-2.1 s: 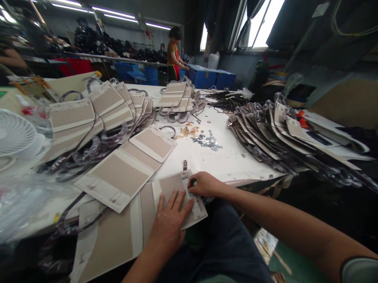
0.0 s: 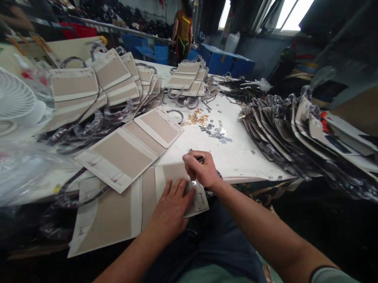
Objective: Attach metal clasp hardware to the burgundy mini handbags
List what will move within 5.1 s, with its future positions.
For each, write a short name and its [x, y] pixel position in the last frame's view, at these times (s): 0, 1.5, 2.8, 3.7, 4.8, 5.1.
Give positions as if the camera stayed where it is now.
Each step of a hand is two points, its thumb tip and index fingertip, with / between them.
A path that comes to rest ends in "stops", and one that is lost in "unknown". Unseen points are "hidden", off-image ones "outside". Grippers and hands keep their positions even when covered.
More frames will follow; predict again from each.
burgundy handbag panel with beige backing and handles: [142, 204] [164, 201] [196, 207] [198, 201] [197, 205] [196, 207]
left hand: [187, 213]/[196, 188] outside/[162, 213] [191, 184]/[189, 169] [199, 178]/[202, 173] [189, 168]/[187, 173] [185, 170]/[184, 173]

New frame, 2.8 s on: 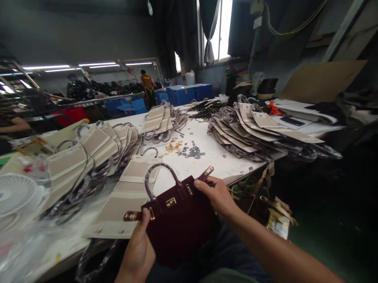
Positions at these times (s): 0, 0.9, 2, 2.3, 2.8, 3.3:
burgundy handbag panel with beige backing and handles: [179, 226] [183, 221] [192, 226] [193, 229] stops
left hand: [149, 206]/[156, 196] [165, 200]/[174, 194] [167, 195]/[170, 199] [167, 197]/[169, 200] [166, 197]/[168, 198] [166, 196]/[171, 201]
right hand: [195, 182]/[194, 187] [185, 205]/[188, 211] [158, 169]/[162, 173] [158, 170]/[162, 174] stops

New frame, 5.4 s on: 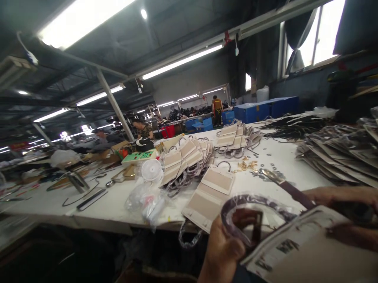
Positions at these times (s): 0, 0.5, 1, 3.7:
burgundy handbag panel with beige backing and handles: [322, 255] [309, 240] [304, 234] [313, 226]
small silver backing washer: [288, 247] [268, 230] [260, 224] hidden

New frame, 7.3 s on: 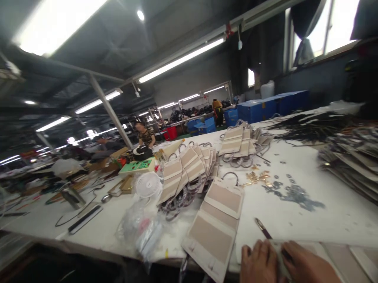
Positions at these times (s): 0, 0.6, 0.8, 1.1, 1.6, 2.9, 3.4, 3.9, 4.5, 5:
burgundy handbag panel with beige backing and handles: [337, 266] outside stops
hand tool with tape-wrapped handle: [287, 255] [293, 219] [307, 193] [302, 194] [306, 193] [311, 203] [316, 195] hidden hidden [283, 234]
small silver slotted backing plate: hidden hidden hidden hidden hidden [305, 200] [307, 198] [309, 192] [273, 227] [274, 238]
left hand: [276, 272]/[272, 243] [266, 251]/[270, 235] [266, 251]/[271, 233] [267, 252]/[271, 233] [268, 253]/[269, 234] [269, 255]/[269, 234] [270, 255]/[269, 234] [271, 257]/[269, 235] [274, 258]/[271, 237] [275, 258]/[268, 234]
right hand: [282, 253]/[279, 255] [292, 221]/[289, 219] [305, 199]/[301, 197] [302, 196]/[299, 197] [307, 197]/[300, 195] [313, 207]/[304, 204] [311, 198]/[311, 199] [315, 195]/[311, 194] [282, 230]/[272, 229] [282, 240]/[273, 238]

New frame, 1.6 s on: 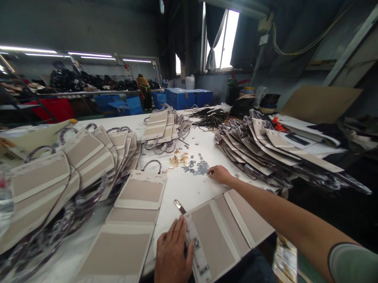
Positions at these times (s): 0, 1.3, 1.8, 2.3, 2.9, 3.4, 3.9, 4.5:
burgundy handbag panel with beige backing and handles: [227, 230] [227, 230] [227, 230] [227, 230] [227, 230] [227, 230] [232, 232] [235, 230]
hand tool with tape-wrapped handle: [211, 172] [213, 178] [215, 172] hidden hidden [197, 215] hidden hidden
small silver slotted backing plate: hidden [210, 177] [211, 176] [212, 171] [189, 215] [190, 223] hidden hidden
left hand: [185, 241]/[187, 221] [186, 242]/[187, 222] [187, 242]/[187, 222] [187, 243]/[187, 222] [190, 243]/[188, 223] [191, 242]/[186, 221] [184, 222]/[182, 214] [192, 216]/[189, 222]
right hand: [211, 175]/[208, 175] [214, 181]/[210, 180] [213, 175]/[213, 175] [215, 173]/[213, 172] [195, 216]/[189, 217] [196, 221]/[190, 223] [195, 220]/[196, 219] [196, 217]/[196, 219]

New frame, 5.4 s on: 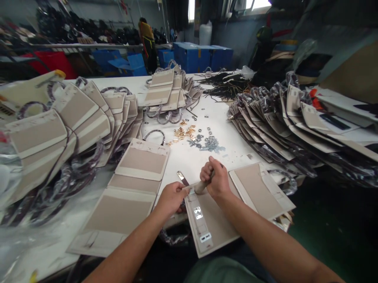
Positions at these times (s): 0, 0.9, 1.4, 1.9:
hand tool with tape-wrapped handle: [205, 182] [204, 174] [188, 180] [181, 181]
right hand: [210, 156]/[213, 170] [189, 166]/[196, 182] [173, 178]/[184, 190] [167, 183]/[178, 192]

